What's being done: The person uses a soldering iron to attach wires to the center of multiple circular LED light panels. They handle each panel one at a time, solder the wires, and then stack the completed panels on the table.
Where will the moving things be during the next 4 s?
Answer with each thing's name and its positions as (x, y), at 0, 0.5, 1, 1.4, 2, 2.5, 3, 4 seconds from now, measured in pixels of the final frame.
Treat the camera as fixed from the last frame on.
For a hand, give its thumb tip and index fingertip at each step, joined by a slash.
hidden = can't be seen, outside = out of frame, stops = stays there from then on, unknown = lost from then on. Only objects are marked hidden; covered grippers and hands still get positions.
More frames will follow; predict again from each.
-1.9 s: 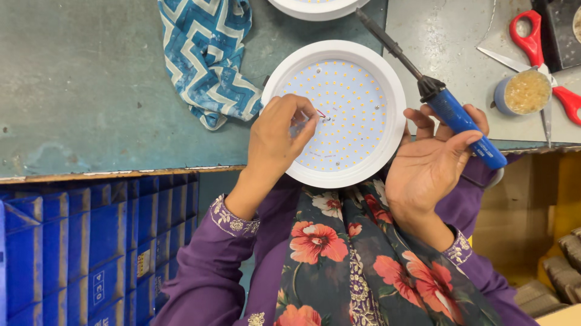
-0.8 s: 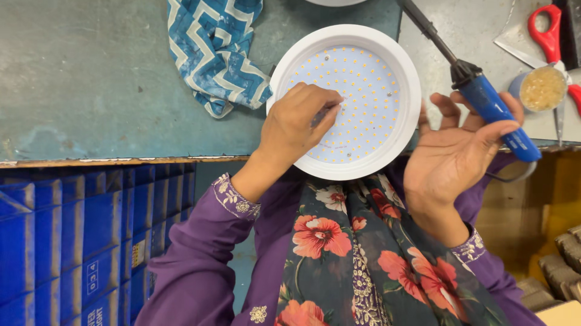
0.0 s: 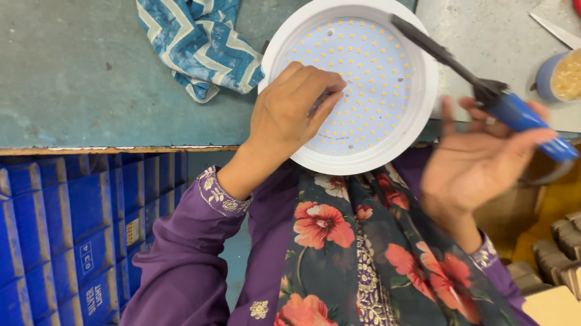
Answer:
blue soldering iron: (495, 100) (473, 66) (519, 96) (522, 119) (497, 122) (482, 144) (452, 156) (427, 157)
round white LED panel: (349, 86) (342, 82) (348, 85) (350, 86) (347, 92) (337, 94) (332, 95) (328, 97)
left hand: (339, 95)/(336, 87) (329, 95)/(336, 88) (342, 97)/(337, 87) (338, 97)/(340, 90) (333, 109)/(330, 102) (327, 109)/(322, 102) (321, 110)/(321, 99) (318, 107)/(319, 99)
right hand: (549, 142)/(519, 111) (523, 103)/(479, 93) (562, 145)/(534, 109) (573, 174)/(526, 146) (553, 170)/(509, 140) (545, 190)/(517, 164) (524, 204)/(508, 174) (474, 198)/(477, 166)

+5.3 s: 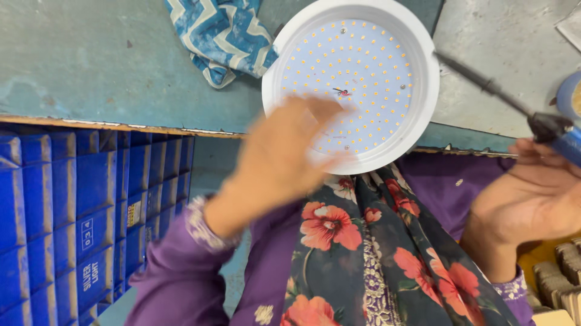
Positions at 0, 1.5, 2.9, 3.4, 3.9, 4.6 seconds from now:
blue soldering iron: (540, 123) (538, 90) (494, 94) (485, 105) (480, 106) (477, 107)
round white LED panel: (350, 86) (342, 76) (345, 70) (345, 67) (339, 73) (330, 73)
left hand: (357, 149)/(360, 103) (334, 98)/(329, 85) (332, 89)/(335, 76) (323, 99)/(336, 80) (333, 84)/(325, 83) (318, 91)/(315, 86)
right hand: (569, 191)/(541, 164) outside/(570, 116) (547, 150)/(536, 120) (546, 154)/(532, 127) (540, 156)/(519, 131) (540, 158)/(509, 136)

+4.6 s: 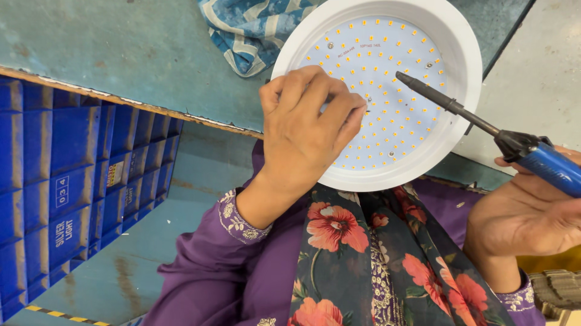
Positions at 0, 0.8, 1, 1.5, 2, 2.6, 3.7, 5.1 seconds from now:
blue soldering iron: (514, 145) (501, 169) (493, 169) (492, 169) (491, 170) (492, 170) (496, 170) (475, 160)
round white LED panel: (377, 91) (367, 92) (365, 92) (361, 94) (359, 96) (355, 97) (351, 98) (336, 115)
left hand: (358, 107)/(358, 103) (359, 106)/(348, 106) (357, 106)/(347, 106) (350, 106)/(347, 104) (351, 109)/(349, 105) (351, 110)/(351, 103) (349, 108)/(348, 102) (348, 107)/(342, 103)
right hand: (576, 212)/(543, 181) (571, 234)/(543, 194) (567, 242)/(556, 190) (563, 247)/(552, 198) (564, 247)/(553, 201) (565, 239)/(550, 190) (561, 252)/(543, 195) (548, 223)/(546, 173)

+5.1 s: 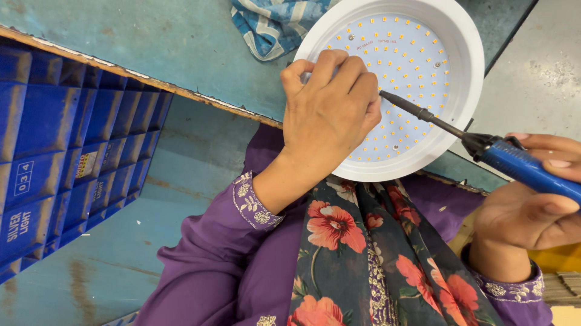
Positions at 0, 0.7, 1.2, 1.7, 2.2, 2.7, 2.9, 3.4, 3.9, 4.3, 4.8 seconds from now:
blue soldering iron: (490, 150) (537, 158) (498, 155) (495, 154) (496, 156) (574, 127) outside outside outside outside outside
round white LED panel: (389, 87) (401, 86) (402, 83) (404, 81) (407, 82) (417, 79) (403, 92) outside hidden hidden hidden
round white LED panel: hidden hidden hidden hidden hidden hidden outside outside outside outside (411, 93)
left hand: (371, 94)/(367, 89) (375, 93)/(371, 89) (375, 92)/(371, 90) (377, 92)/(371, 92) (377, 92)/(372, 91) (385, 107)/(380, 88) (355, 180)/(382, 145) (124, 140)/(138, 133) outside outside (351, 157)/(372, 151)
right hand: (561, 206)/(554, 164) outside/(578, 180) (567, 215)/(558, 171) (560, 213)/(559, 171) (567, 218)/(562, 178) outside outside outside outside outside outside/(580, 190)

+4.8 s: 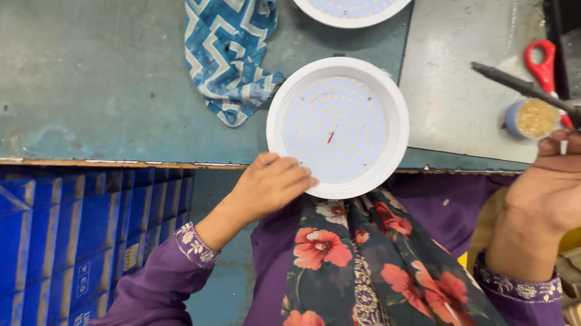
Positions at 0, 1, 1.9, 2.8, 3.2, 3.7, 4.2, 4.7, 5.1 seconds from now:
blue soldering iron: (540, 96) (510, 114) (436, 108) (437, 108) (445, 104) (441, 141) (412, 151) (403, 150) (398, 153)
round white LED panel: (338, 128) (335, 125) (328, 123) stops
left hand: (301, 189)/(314, 180) (240, 82)/(229, 81) (319, 120)/(316, 118) (319, 133)/(315, 127) (316, 129)/(314, 125) (313, 134)/(312, 124) (311, 136)/(312, 125) stops
right hand: outside/(570, 156) (556, 165)/(525, 154) (485, 130)/(460, 115) (486, 132)/(462, 115) (491, 137)/(469, 117) (502, 167)/(482, 143) (467, 176)/(458, 150) (447, 174)/(445, 150) (436, 179)/(438, 155)

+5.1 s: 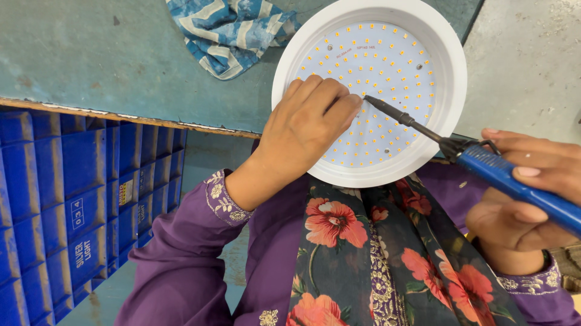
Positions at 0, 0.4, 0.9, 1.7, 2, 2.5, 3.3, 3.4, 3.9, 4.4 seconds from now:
blue soldering iron: (472, 157) (482, 161) (533, 147) outside (551, 101) (565, 75) outside outside outside outside
round white LED panel: (369, 93) (368, 94) (367, 92) (362, 93) (373, 89) (374, 100) (383, 100) (385, 98) (401, 91) (395, 93)
left hand: (350, 116)/(356, 101) (348, 116)/(354, 103) (348, 113)/(355, 101) (332, 26)/outside (303, 71)/(290, 29) (367, 112)/(363, 103) (376, 100)/(383, 91) (376, 97)/(384, 89) (398, 97)/(407, 86) (394, 94)/(398, 88)
right hand: (531, 211)/(529, 169) (540, 227)/(540, 180) outside/(574, 178) outside outside/(560, 115) outside/(564, 106) outside outside outside outside

